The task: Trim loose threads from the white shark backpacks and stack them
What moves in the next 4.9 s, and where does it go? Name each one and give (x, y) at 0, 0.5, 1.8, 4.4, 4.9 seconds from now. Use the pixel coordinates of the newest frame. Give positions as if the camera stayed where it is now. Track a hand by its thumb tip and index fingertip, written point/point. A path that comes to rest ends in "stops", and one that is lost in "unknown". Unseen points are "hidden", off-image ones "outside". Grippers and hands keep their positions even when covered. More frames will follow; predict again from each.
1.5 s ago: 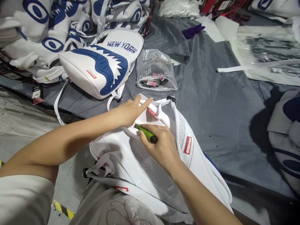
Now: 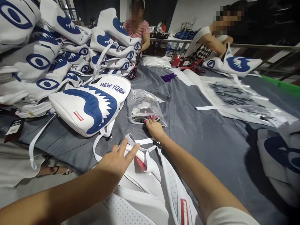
green thread trimmer: (167, 137) (173, 147) (131, 178) hidden hidden
white shark backpack: (150, 191) (137, 199) (135, 194) (67, 81) (67, 81)
black and pink card: (150, 119) (157, 126) hidden hidden hidden
left hand: (113, 160)/(137, 146) (130, 162)/(136, 146) (108, 184)/(102, 156) unknown
right hand: (148, 127)/(147, 125) (168, 137)/(156, 128) (135, 183)/(128, 178) outside unknown

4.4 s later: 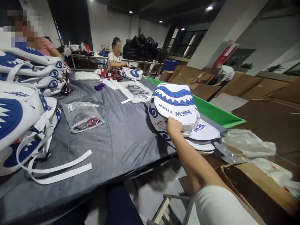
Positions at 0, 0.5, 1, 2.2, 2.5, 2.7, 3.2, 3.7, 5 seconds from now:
green thread trimmer: hidden outside hidden (118, 166) (116, 169) (116, 170) (119, 168) (101, 163) (113, 159)
white shark backpack: (174, 106) (217, 94) outside (87, 204) (85, 204) (87, 204) (91, 205) (75, 207) (67, 199)
right hand: (170, 123)/(171, 119) (278, 43)/(268, 46) (152, 192)/(149, 193) (118, 168)/(121, 164) (120, 167)/(120, 163) (122, 166)/(120, 164) (117, 170)/(120, 165) (103, 161)/(101, 163) (103, 147)/(101, 144)

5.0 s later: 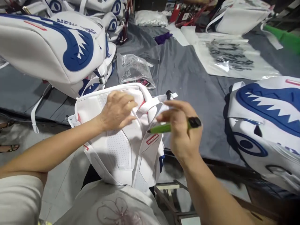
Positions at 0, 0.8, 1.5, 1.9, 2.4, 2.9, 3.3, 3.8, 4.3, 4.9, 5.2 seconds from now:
green thread trimmer: (172, 126) (166, 141) (162, 136) (160, 137) (183, 168) (157, 156) (147, 164) (149, 140) (143, 139) stops
white shark backpack: (120, 137) (117, 129) (117, 131) (118, 135) (123, 149) (148, 179) (146, 167) (138, 165) (139, 162) stops
left hand: (137, 120)/(139, 107) (137, 131)/(134, 131) (137, 130)/(135, 130) (138, 131)/(135, 128) (137, 139)/(129, 132) (129, 139)/(131, 138) (130, 126)/(141, 102) (132, 125)/(146, 107) (130, 124)/(146, 107) (128, 121)/(143, 106) (130, 121)/(143, 106)
right hand: (169, 105)/(157, 103) (151, 133)/(150, 134) (147, 132)/(147, 134) (147, 133)/(147, 134) (160, 153)/(156, 141) (146, 147)/(138, 140) (139, 156)/(132, 150) (142, 142)/(140, 135) (140, 139)/(134, 134) (138, 138)/(133, 134) (138, 138)/(132, 134)

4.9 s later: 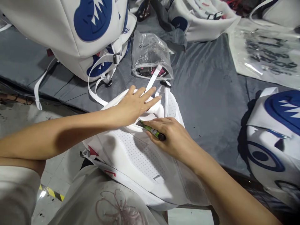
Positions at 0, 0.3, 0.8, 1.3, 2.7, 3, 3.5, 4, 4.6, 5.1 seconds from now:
green thread trimmer: (152, 131) (153, 132) (136, 127) (137, 127) (129, 120) (132, 120) (130, 120) (130, 120) (167, 77) (168, 79)
white shark backpack: (143, 153) (144, 154) (145, 159) (149, 158) (150, 151) (150, 152) (149, 151) (150, 151) (136, 139) (137, 125)
left hand: (138, 112)/(159, 97) (140, 112)/(159, 98) (120, 118)/(141, 85) (119, 111)/(140, 88) (117, 107)/(138, 90) (116, 107)/(138, 90) (116, 107)/(138, 90) (117, 107)/(137, 91) (111, 104)/(136, 91) (118, 99)/(136, 91)
right hand: (147, 131)/(142, 126) (147, 131)/(141, 126) (134, 127)/(128, 121) (134, 128)/(128, 120) (126, 120)/(122, 115) (127, 119)/(122, 114) (127, 119)/(123, 113) (126, 120)/(121, 113) (166, 79)/(160, 76) (161, 78)/(162, 79)

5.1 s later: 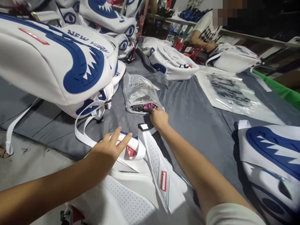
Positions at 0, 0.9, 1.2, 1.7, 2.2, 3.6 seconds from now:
green thread trimmer: (160, 120) (160, 119) (177, 113) outside outside (199, 212)
white shark backpack: (134, 187) (134, 209) outside hidden hidden outside
black and pink card: (149, 108) (144, 113) (158, 108) outside outside hidden
left hand: (109, 146)/(130, 134) (106, 153)/(129, 134) (123, 152)/(129, 130) outside outside (98, 176)/(92, 152)
right hand: (152, 114)/(153, 114) (144, 119)/(142, 120) (164, 110)/(160, 107) outside outside (150, 200)/(147, 195)

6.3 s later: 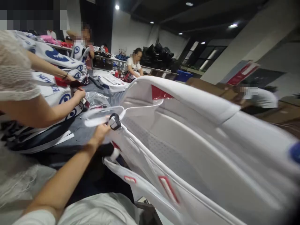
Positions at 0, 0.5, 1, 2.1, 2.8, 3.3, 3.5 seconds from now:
green thread trimmer: hidden (145, 159) (127, 130) (133, 136) (131, 136) (130, 134) (130, 134)
white shark backpack: (197, 153) (102, 152) hidden (94, 136) (93, 134) (93, 132) (91, 131)
left hand: (119, 120)/(117, 117) (106, 115)/(106, 105) unknown

